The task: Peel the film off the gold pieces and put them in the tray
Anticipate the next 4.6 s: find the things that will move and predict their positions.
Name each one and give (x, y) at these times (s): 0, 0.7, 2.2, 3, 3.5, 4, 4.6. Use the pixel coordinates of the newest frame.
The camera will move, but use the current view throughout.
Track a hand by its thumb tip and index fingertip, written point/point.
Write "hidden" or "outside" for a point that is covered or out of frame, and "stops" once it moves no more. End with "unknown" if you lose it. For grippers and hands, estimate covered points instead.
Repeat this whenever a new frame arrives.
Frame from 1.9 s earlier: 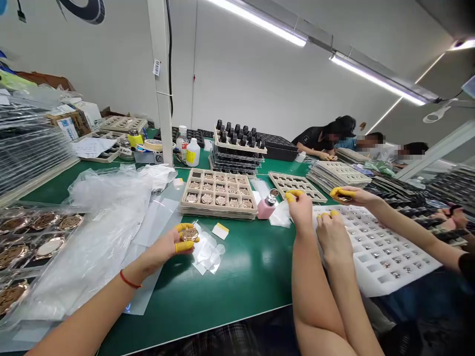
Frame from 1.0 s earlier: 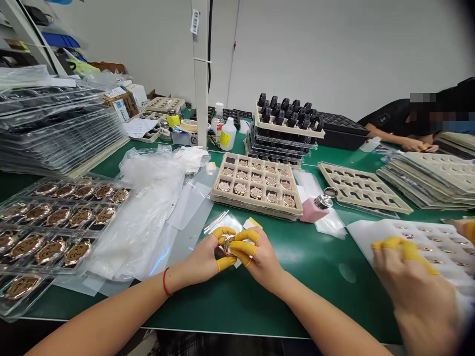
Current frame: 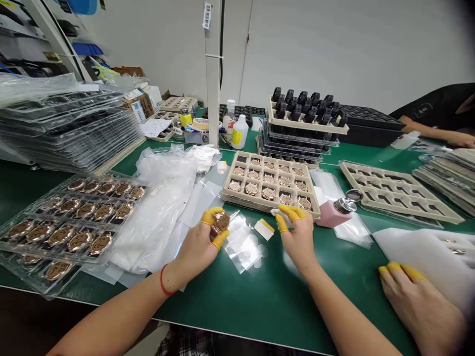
rose-gold watch case: (220, 224) (228, 233) (235, 234) (243, 247) (242, 244) (239, 241) (242, 243)
small white wiping cloth: (279, 214) hidden (290, 226) (290, 226) (290, 226) (290, 226) hidden
clear protective film sheet: (242, 243) (245, 244) (241, 276) (244, 293) (243, 295) (242, 296) (240, 292)
small white card with yellow edge: (264, 228) (264, 228) (264, 228) (264, 228) (264, 227) (259, 227) (253, 233)
left hand: (224, 235)/(221, 218) (230, 244)/(225, 222) (242, 247)/(239, 225) (246, 260)/(247, 237) (247, 257)/(245, 235) (246, 253)/(242, 231) (249, 254)/(247, 234)
right hand: (277, 218)/(273, 210) (260, 242)/(262, 215) (257, 240)/(259, 242) (249, 245)/(248, 249) (258, 234)/(258, 230) (264, 233)/(259, 229) (260, 239)/(251, 238)

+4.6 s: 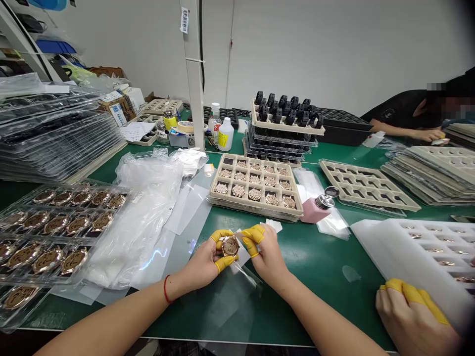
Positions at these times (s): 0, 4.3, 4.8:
clear plastic tray of gold watch cases: (56, 225) (250, 183) (250, 173)
clear protective film sheet: (229, 297) (166, 275) (166, 275)
left hand: (236, 257)/(234, 237) (214, 195)/(218, 199) (216, 177)/(216, 179)
right hand: (247, 241)/(238, 240) (268, 210)/(261, 205) (259, 198)/(253, 195)

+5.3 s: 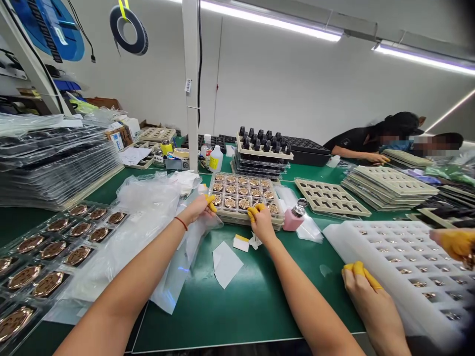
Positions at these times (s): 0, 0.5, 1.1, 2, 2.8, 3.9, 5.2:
rose-gold watch case: (243, 205) (245, 205) (225, 249) (226, 253) (222, 254) (217, 238) (227, 251)
small white wiping cloth: (255, 241) (255, 241) (255, 241) hidden (227, 249) (240, 230) (240, 230)
clear protective film sheet: (172, 282) (196, 291) (213, 300) (215, 307) (222, 301) (220, 282) (226, 295)
left hand: (215, 199)/(216, 201) (231, 233)/(232, 225) (234, 261)/(236, 239) (233, 263)/(231, 244) (235, 261)/(234, 244) (225, 247)/(221, 229) (235, 261)/(233, 243)
right hand: (250, 213)/(247, 211) (246, 205)/(249, 205) (228, 245)/(225, 230) unknown

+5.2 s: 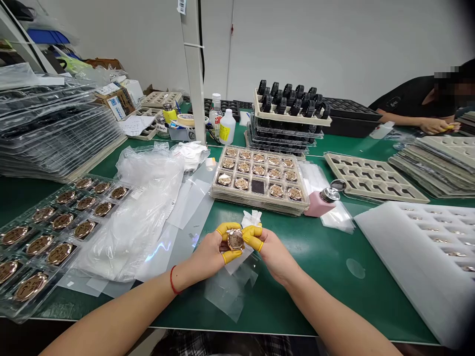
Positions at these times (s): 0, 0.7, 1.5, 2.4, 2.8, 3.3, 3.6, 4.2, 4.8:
rose-gold watch case: (235, 239) (233, 237) (232, 236) (234, 237) (233, 235) (237, 232) (265, 183) (258, 186) (258, 186)
rose-gold watch case: (241, 183) (241, 183) (241, 183) (241, 183) (241, 183) (241, 183) (241, 183) (241, 195) (236, 236)
small white wiping cloth: (252, 218) (274, 214) (282, 222) stops
clear protective film sheet: (232, 284) (227, 283) (224, 285) (224, 288) (225, 286) (220, 292) (214, 284) (216, 285) (226, 291)
small white card with yellow edge: (252, 225) (252, 225) (240, 233) (244, 241) (246, 244) (261, 225) stops
left hand: (243, 253)/(242, 230) (243, 248)/(240, 229) (244, 244)/(242, 226) (246, 249)/(246, 233) (244, 248)/(242, 230) (244, 248)/(243, 222) (240, 245)/(241, 228) (235, 239)/(229, 210) (242, 256)/(242, 226)
right hand: (241, 235)/(246, 244) (272, 214)/(269, 216) (242, 231)/(239, 233) (251, 236)/(238, 237) (251, 237)/(245, 242) (277, 228)/(268, 220) (325, 194)/(312, 187) (375, 217)/(355, 222) (281, 222)/(278, 218)

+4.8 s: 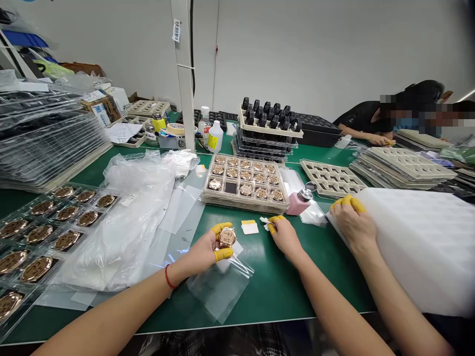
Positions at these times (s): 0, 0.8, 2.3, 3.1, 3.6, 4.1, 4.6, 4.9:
rose-gold watch case: (227, 236) (226, 240) (212, 223) (227, 239) stops
small white wiping cloth: (266, 222) (227, 233) (230, 218) stops
clear protective film sheet: (220, 286) (221, 279) (222, 262) (228, 282) (228, 282) (228, 286) (217, 285) (218, 284)
small white card with yellow edge: (249, 226) (249, 226) (249, 226) (249, 226) (249, 226) (250, 228) (228, 234) (233, 233)
left hand: (234, 252)/(233, 226) (235, 248)/(234, 229) (223, 227)/(216, 214) (234, 249)/(232, 229) (234, 249)/(233, 229) (235, 249)/(231, 229) (234, 243)/(232, 229) (234, 244)/(233, 228)
right hand: (266, 221)/(264, 218) (232, 237)/(224, 237) (237, 235)/(239, 239) (233, 234)/(233, 239) (232, 235)/(233, 240) (254, 232)/(251, 225) (230, 243)/(227, 244) (234, 229)/(233, 233)

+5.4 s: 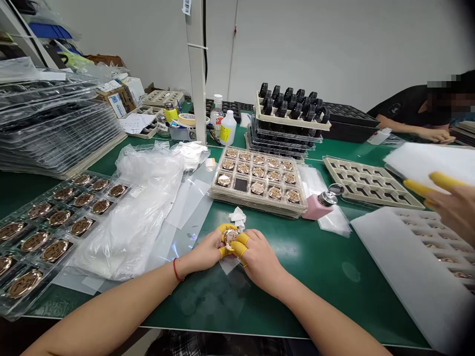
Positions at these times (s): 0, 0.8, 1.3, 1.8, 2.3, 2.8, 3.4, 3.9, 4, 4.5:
rose-gold watch case: (230, 237) (232, 237) (248, 178) (245, 180) (243, 182) stops
rose-gold watch case: (223, 180) (223, 180) (223, 180) (222, 180) (229, 190) (229, 244) (228, 235) (227, 234) (224, 239) (216, 214)
small white wiping cloth: (237, 217) (237, 217) (237, 217) (237, 217) (237, 217) (237, 217) (244, 218) (225, 243) (227, 234) hidden
clear protective film sheet: (215, 292) (215, 293) (211, 293) (212, 295) (213, 294) (230, 292) (230, 284) (228, 289) (229, 287) (214, 265)
small white card with yellow edge: (235, 244) (257, 224) (262, 225) (262, 225) (262, 225) (262, 225) (262, 225) (262, 225) (262, 225) hidden
left hand: (243, 247)/(243, 234) (242, 249)/(241, 230) (238, 251)/(240, 230) (237, 254)/(243, 236) (232, 239)/(231, 223) (242, 258)/(239, 244) (239, 242)/(237, 225) (239, 251)/(237, 227) (239, 251)/(238, 230) (224, 224)/(217, 203)
right hand: (243, 250)/(233, 254) (261, 223)/(257, 221) (248, 180)/(245, 177) (221, 181)/(226, 178) (229, 193)/(230, 187) (241, 218)/(238, 222) (247, 219)/(243, 220) (230, 244)/(226, 245) (234, 236)/(231, 236) (239, 230)/(237, 221)

